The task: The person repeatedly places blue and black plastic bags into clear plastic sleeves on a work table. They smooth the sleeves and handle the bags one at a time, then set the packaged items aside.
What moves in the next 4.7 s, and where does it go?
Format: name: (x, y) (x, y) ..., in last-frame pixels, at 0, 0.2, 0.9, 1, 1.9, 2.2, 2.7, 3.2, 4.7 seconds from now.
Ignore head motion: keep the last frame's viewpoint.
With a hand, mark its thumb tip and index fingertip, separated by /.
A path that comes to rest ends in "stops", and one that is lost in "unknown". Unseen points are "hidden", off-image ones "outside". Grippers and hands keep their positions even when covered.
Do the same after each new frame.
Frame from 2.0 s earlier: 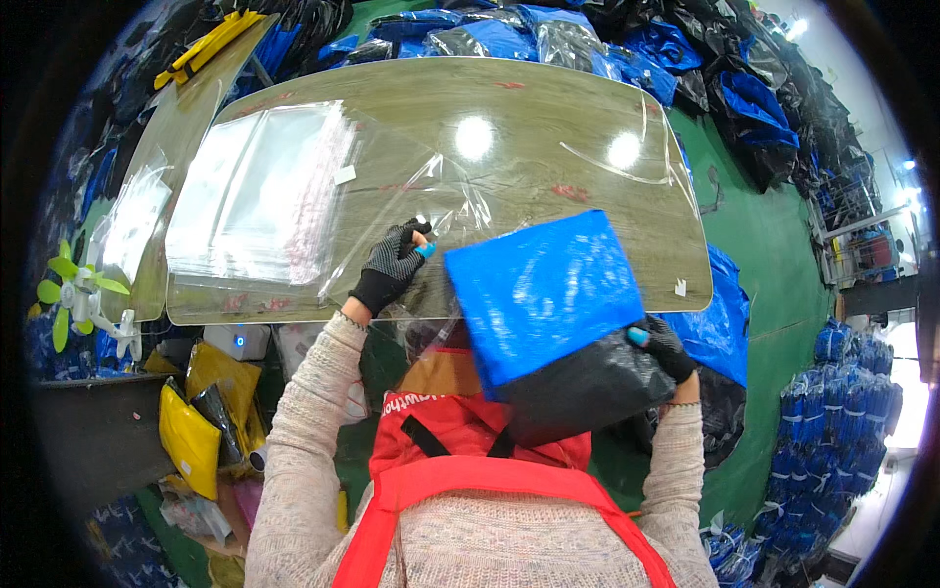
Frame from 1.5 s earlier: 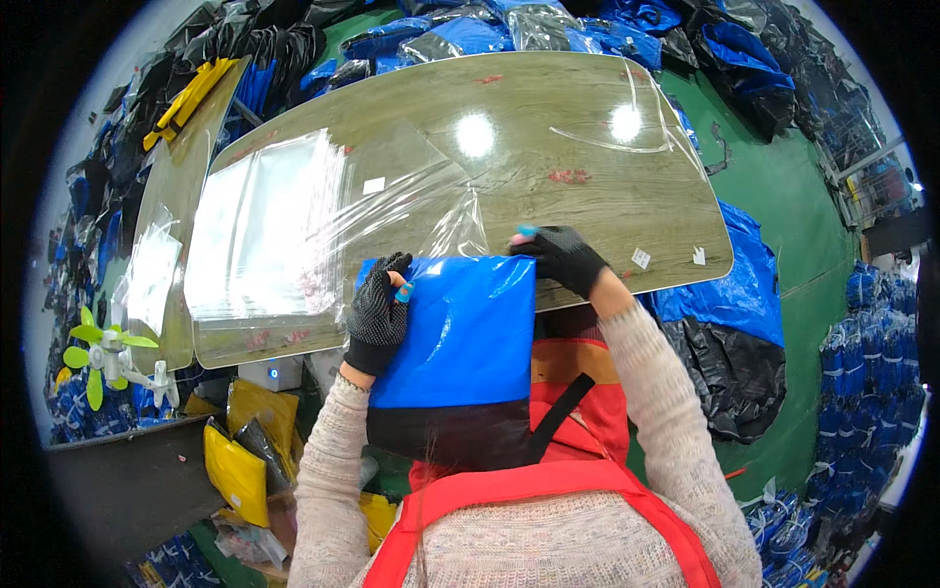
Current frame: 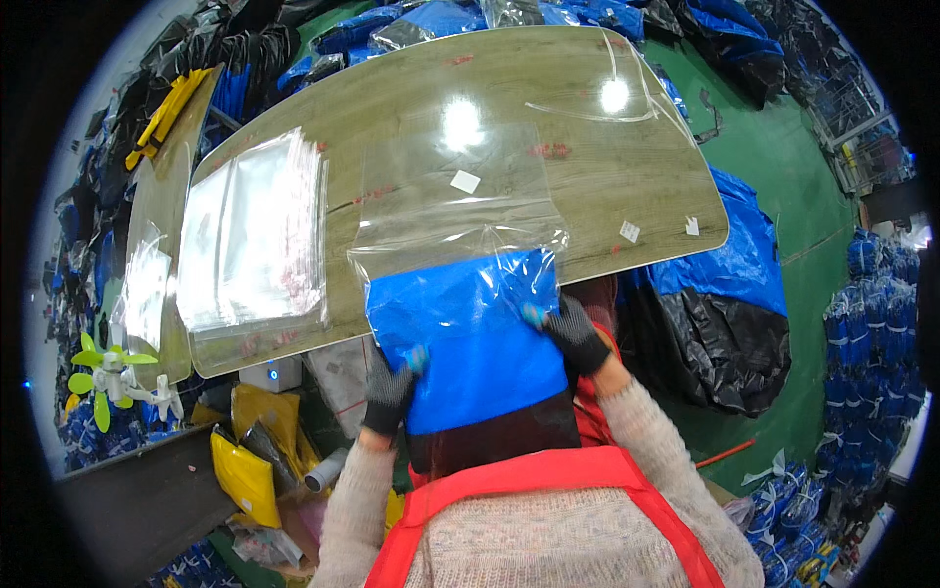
blue and black plastic bag: (473, 360) (507, 359) (515, 356) (517, 357) (499, 357) (511, 354) (502, 347) (478, 222) (563, 105)
clear plastic sleeve: (460, 235) (503, 251) (512, 260) (516, 270) (494, 308) (507, 306) (498, 322) (444, 211) (555, 97)
left hand: (423, 355)/(400, 329) (441, 386)/(435, 368) (445, 400)/(444, 379) (438, 384)/(444, 371) (403, 350)/(426, 331) (429, 347)/(439, 328) (448, 395)/(446, 362) (519, 326)/(517, 303) (507, 230)/(493, 183)
right hand: (536, 320)/(528, 295) (565, 360)/(561, 344) (569, 418)/(572, 388) (574, 404)/(576, 375) (572, 357)/(570, 336) (584, 342)/(583, 321) (562, 417)/(569, 364) (574, 314)/(609, 251) (663, 233)/(623, 185)

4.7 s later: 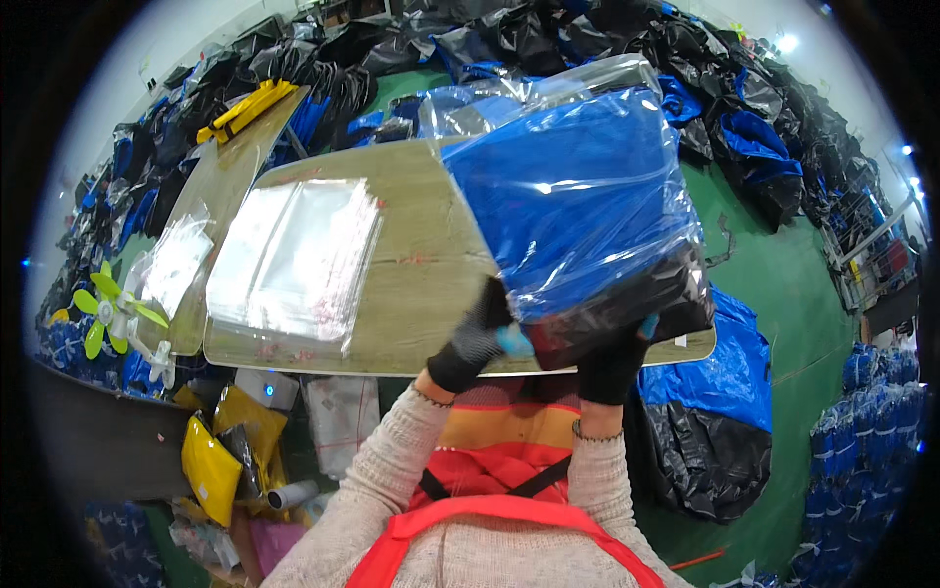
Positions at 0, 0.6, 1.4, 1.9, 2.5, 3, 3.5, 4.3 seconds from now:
blue and black plastic bag: (585, 220) (540, 259) (529, 293) (540, 205) (524, 394) (522, 387) (521, 388) (530, 401)
clear plastic sleeve: (580, 213) (540, 254) (529, 288) (543, 198) (527, 371) (526, 366) (527, 366) (532, 395)
thin adhesive backing strip: hidden hidden hidden hidden (535, 250) (518, 243) (753, 222) hidden
left hand: (522, 311)/(519, 273) (500, 277)/(482, 207) (447, 281)/(448, 264) (428, 147)/(406, 116) (462, 236)/(468, 239) (478, 241)/(490, 244) (456, 239)/(467, 247) (473, 302)/(483, 282)
right hand: (647, 334)/(622, 292) (601, 304)/(652, 240) (631, 293)/(629, 262) (714, 193)/(719, 163) (609, 245)/(602, 261) (501, 246)/(494, 235) (721, 205)/(721, 211) (560, 361)/(559, 327)

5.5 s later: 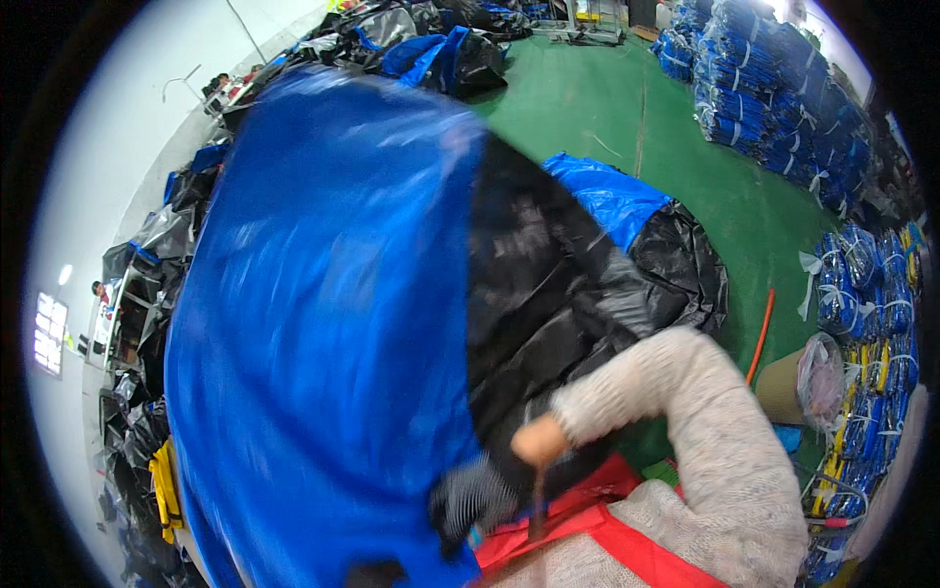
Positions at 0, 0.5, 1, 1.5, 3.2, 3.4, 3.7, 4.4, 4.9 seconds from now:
blue and black plastic bag: (419, 316) (405, 444) (356, 482) (377, 449) (399, 460) (379, 474) (387, 469) (399, 462) (395, 433)
left hand: (271, 409)/(291, 397) (229, 497)/(229, 484) (227, 528)/(226, 532) (402, 407)/(381, 378) (384, 445)/(347, 417) (380, 508)/(342, 485) (392, 504)/(357, 484) (414, 530)/(381, 501) (430, 395)/(413, 366)
right hand: (482, 542)/(450, 542) (462, 564)/(448, 547) (541, 285)/(553, 276) (509, 365)/(519, 331) (523, 457)/(512, 433) (485, 434)/(446, 438) (504, 449)/(482, 456) (471, 434)/(447, 409) (472, 371)/(435, 349)

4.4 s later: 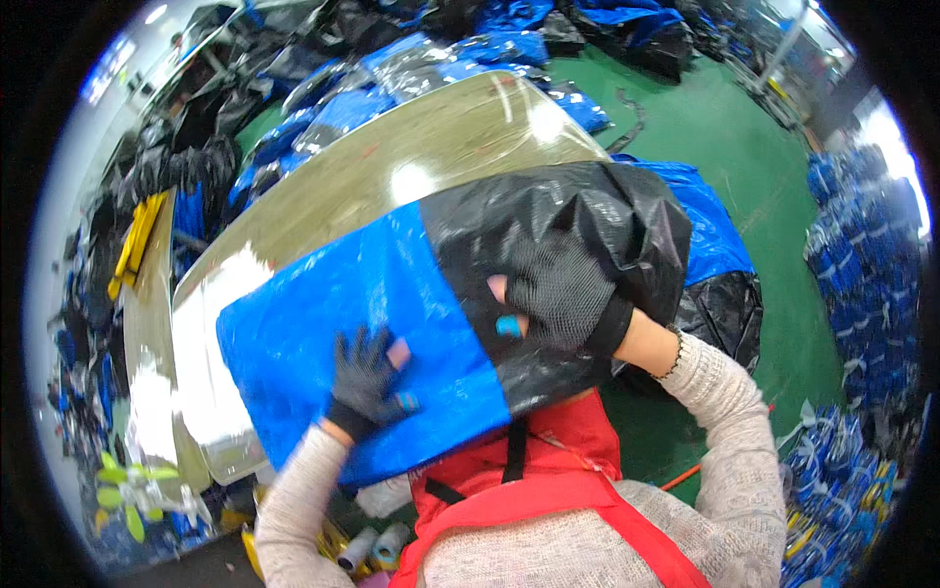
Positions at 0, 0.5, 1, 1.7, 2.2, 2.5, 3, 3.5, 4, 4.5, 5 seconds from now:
blue and black plastic bag: (448, 316) (464, 289) (489, 268) (501, 288) (494, 308) (476, 304) (487, 308) (508, 302) (516, 298) (546, 289) (540, 293)
left hand: (397, 397)/(383, 348) (501, 273)/(501, 237) (565, 233)/(550, 195) (596, 257)/(589, 201) (588, 247)/(593, 203) (554, 301)/(572, 264) (567, 272)/(574, 251) (601, 258)/(602, 215) (581, 223)/(582, 196) (563, 223)/(565, 202) (618, 277)/(631, 246)
right hand: (527, 332)/(521, 294) (583, 274)/(567, 230) (592, 151)/(590, 131) (607, 190)/(602, 162) (607, 347)/(600, 331) (586, 292)/(594, 280) (610, 277)/(614, 255) (659, 293)/(654, 275) (620, 240)/(606, 252) (691, 219)/(692, 212) (653, 302)/(653, 278)

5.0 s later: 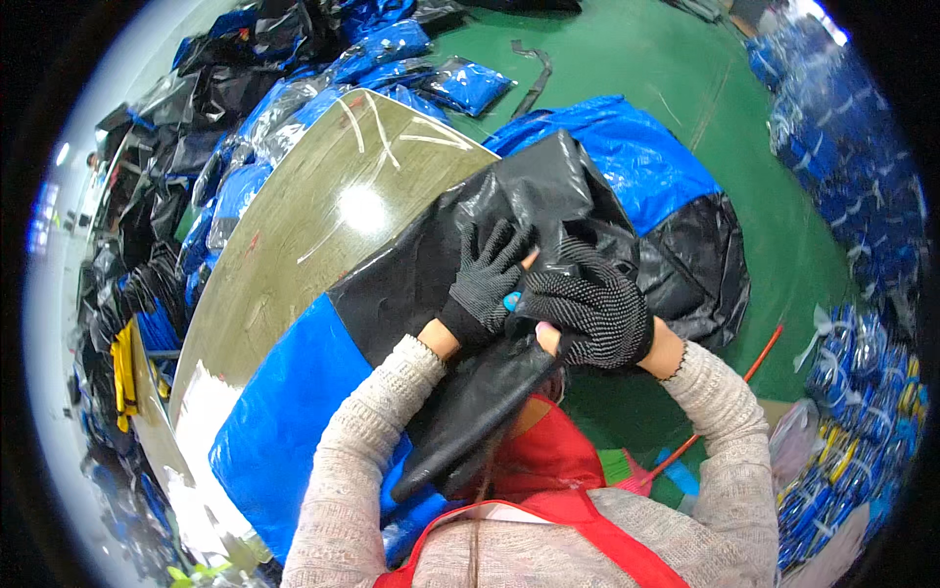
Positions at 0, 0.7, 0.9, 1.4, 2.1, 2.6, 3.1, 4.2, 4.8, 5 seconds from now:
blue and black plastic bag: (419, 360) (375, 368) (361, 379) (352, 396) (364, 380) (346, 373) (375, 359) (351, 380) (345, 421) (354, 427)
left hand: (524, 289)/(532, 246) (409, 369)/(410, 324) (324, 446)/(311, 403) (286, 530)/(270, 522) (264, 479)/(265, 488) (379, 371)/(351, 323) (453, 342)/(399, 277) (419, 289)/(423, 258) (364, 379)/(325, 349) (365, 378)/(328, 349)
right hand: (543, 341)/(533, 314) (443, 213)/(459, 194) (456, 203)/(476, 186) (466, 194)/(488, 175) (445, 212)/(471, 192) (434, 243)/(423, 205) (558, 203)/(555, 188) (398, 349)/(392, 263) (359, 404)/(347, 341) (345, 377)/(339, 319)

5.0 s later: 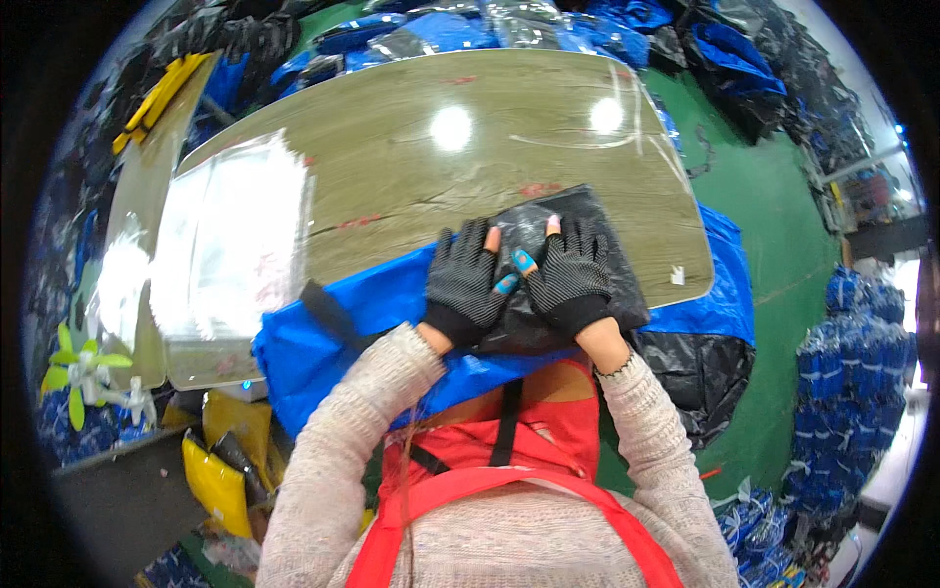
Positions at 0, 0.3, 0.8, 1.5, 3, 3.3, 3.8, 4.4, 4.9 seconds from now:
blue and black plastic bag: (458, 316) (444, 322) (432, 329) (536, 283) (542, 268) (568, 275) (473, 350) (431, 390) (419, 386)
clear plastic sleeve: hidden (232, 243) (232, 243) (232, 243) (291, 214) (356, 242) (360, 241) (397, 241) (405, 245)
clear plastic sleeve: hidden hidden hidden hidden hidden (346, 229) (361, 213) stops
left hand: (507, 281)/(492, 228) (318, 331)/(297, 298) (267, 376)/(286, 351) (592, 259)/(597, 216) (343, 254)/(339, 240) (420, 295)/(407, 277) (388, 285)/(386, 277) (378, 342)/(376, 322) (330, 320)/(327, 305)
right hand: (504, 267)/(537, 216) (451, 300)/(456, 241) (441, 316)/(431, 279) (506, 400)/(497, 367) (615, 296)/(600, 296) (645, 292)/(630, 290) (550, 353)/(536, 328) (505, 277)/(496, 277) (496, 301)/(504, 296)

